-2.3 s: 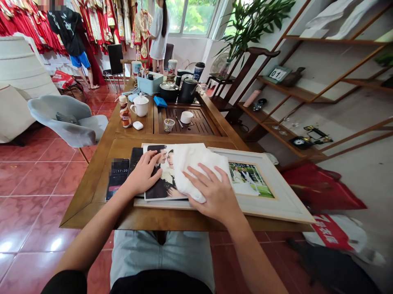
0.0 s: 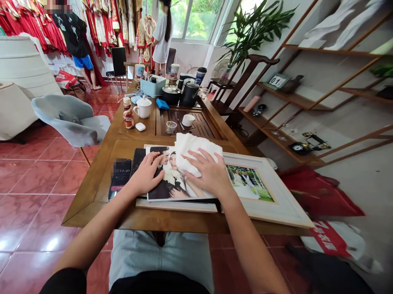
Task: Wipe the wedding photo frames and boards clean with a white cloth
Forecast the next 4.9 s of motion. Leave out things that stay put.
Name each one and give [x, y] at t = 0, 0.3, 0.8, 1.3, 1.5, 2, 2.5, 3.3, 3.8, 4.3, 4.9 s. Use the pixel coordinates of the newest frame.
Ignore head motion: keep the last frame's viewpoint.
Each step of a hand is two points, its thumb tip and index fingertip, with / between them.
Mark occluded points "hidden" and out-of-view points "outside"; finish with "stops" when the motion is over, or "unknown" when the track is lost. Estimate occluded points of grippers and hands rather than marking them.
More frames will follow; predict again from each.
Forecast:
white cloth: [196, 154] [189, 161] [188, 165] [197, 166] [188, 171] [188, 176] [188, 179] [205, 173] [188, 172] [186, 166] [189, 160]
right hand: [184, 171]/[181, 158] [183, 180]/[177, 166] [184, 185]/[177, 171] [187, 185]/[182, 172] [183, 192]/[176, 178] [186, 197]/[179, 184] [186, 201]/[179, 188] [196, 192]/[190, 179] [183, 192]/[176, 179] [176, 184]/[170, 172] [178, 177]/[175, 165]

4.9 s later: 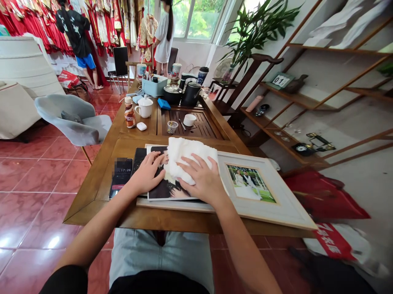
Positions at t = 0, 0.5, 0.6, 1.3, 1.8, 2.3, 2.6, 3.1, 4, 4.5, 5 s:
white cloth: [190, 159] [202, 155] [195, 158] [188, 165] [193, 169] [198, 172] [195, 174] [202, 174] [203, 177] [192, 183] [245, 170]
right hand: [179, 176]/[176, 165] [188, 171]/[187, 161] [182, 175]/[180, 164] [182, 183]/[177, 171] [186, 187]/[181, 175] [190, 191]/[183, 179] [185, 194]/[179, 181] [192, 193]/[186, 181] [194, 196]/[188, 183] [183, 208]/[177, 191] [240, 186]/[232, 174]

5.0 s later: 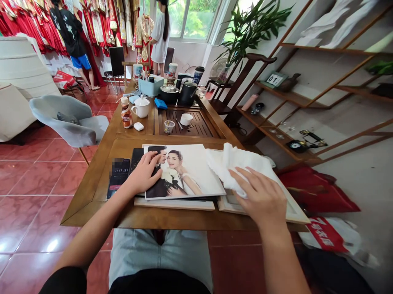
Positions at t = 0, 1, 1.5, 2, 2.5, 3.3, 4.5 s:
white cloth: [239, 167] [248, 180] stops
wedding portrait board with white back and yellow stand: [181, 171] [181, 171] [181, 170] [180, 170] [185, 168] [198, 166] [189, 176]
left hand: [161, 169]/[163, 157] [161, 169]/[163, 157] [153, 162]/[148, 150] [153, 162]/[146, 150] [150, 157]/[150, 144] [141, 161]/[146, 156] [143, 167]/[154, 162]
right hand: [235, 184]/[228, 172] [204, 171]/[203, 165] [202, 164]/[206, 168] [200, 162]/[205, 166] [212, 160]/[213, 162] [242, 168]/[239, 170] [223, 180]/[224, 191]

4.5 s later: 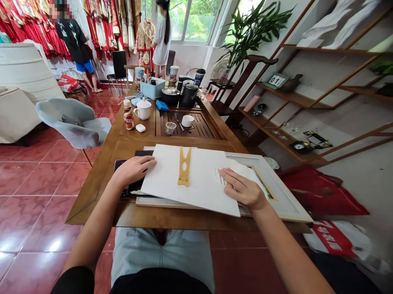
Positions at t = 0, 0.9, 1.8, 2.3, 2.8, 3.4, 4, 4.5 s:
white cloth: [247, 174] [247, 174] [247, 174] [234, 178] [238, 181] [252, 170] [205, 183] [201, 170]
wedding portrait board with white back and yellow stand: [190, 176] [185, 178] [189, 181] [187, 180] [180, 177] stops
white framed wedding photo: [256, 183] [256, 183] [256, 183] [256, 182] [254, 182] [247, 179] stops
left hand: [145, 167]/[156, 163] [166, 180]/[172, 168] [173, 188]/[179, 170] [173, 188]/[178, 170] [169, 181]/[172, 167] [170, 182]/[174, 168] [169, 182]/[174, 166] [169, 181]/[172, 165]
right hand: [225, 180]/[225, 191] [215, 182]/[216, 190] [227, 180]/[214, 182] [226, 184]/[220, 175] [230, 199]/[232, 181] [258, 184]/[267, 172] [204, 215]/[194, 197] [186, 185]/[186, 163]

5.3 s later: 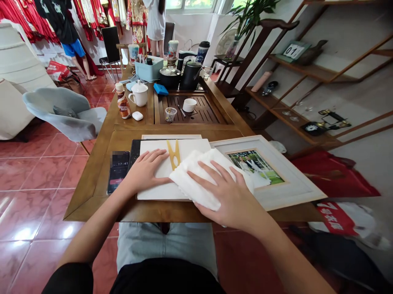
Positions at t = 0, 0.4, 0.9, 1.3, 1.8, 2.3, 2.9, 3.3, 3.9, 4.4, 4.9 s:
white cloth: [206, 178] [201, 155] [203, 169] [201, 165] [201, 149] [202, 148] [203, 156] [205, 162] [207, 158] stops
left hand: [175, 181]/[170, 155] [175, 193]/[172, 156] stops
right hand: [199, 198]/[187, 172] [188, 168]/[182, 147] [194, 184]/[184, 163] [190, 179]/[182, 156] [185, 161]/[178, 140] [185, 161]/[177, 141] [197, 172]/[182, 152] [210, 183]/[185, 176] [200, 178]/[184, 167] [195, 174]/[183, 162] [191, 167]/[184, 160]

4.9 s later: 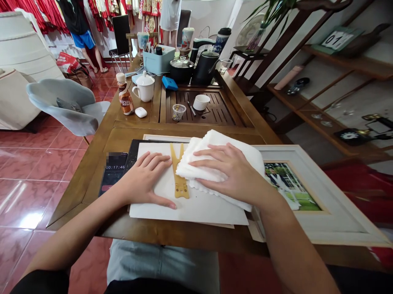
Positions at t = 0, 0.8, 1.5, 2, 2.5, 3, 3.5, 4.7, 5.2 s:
white cloth: [221, 167] [218, 162] [210, 155] [198, 165] [203, 203] [197, 179] [198, 180] [202, 191] [197, 170]
left hand: [177, 208]/[175, 164] [179, 209]/[175, 165] [178, 208]/[173, 164] [178, 208]/[171, 167] [173, 204]/[173, 166] [172, 201]/[173, 164] [173, 203]/[171, 159] [171, 201]/[171, 157] [171, 201]/[170, 163]
right hand: [197, 179]/[189, 169] [201, 183]/[191, 158] [218, 172]/[204, 153] [188, 188]/[175, 166] [202, 229]/[181, 203] [190, 200]/[171, 178] [193, 201]/[174, 180] [198, 215]/[173, 191] [189, 195]/[172, 170]

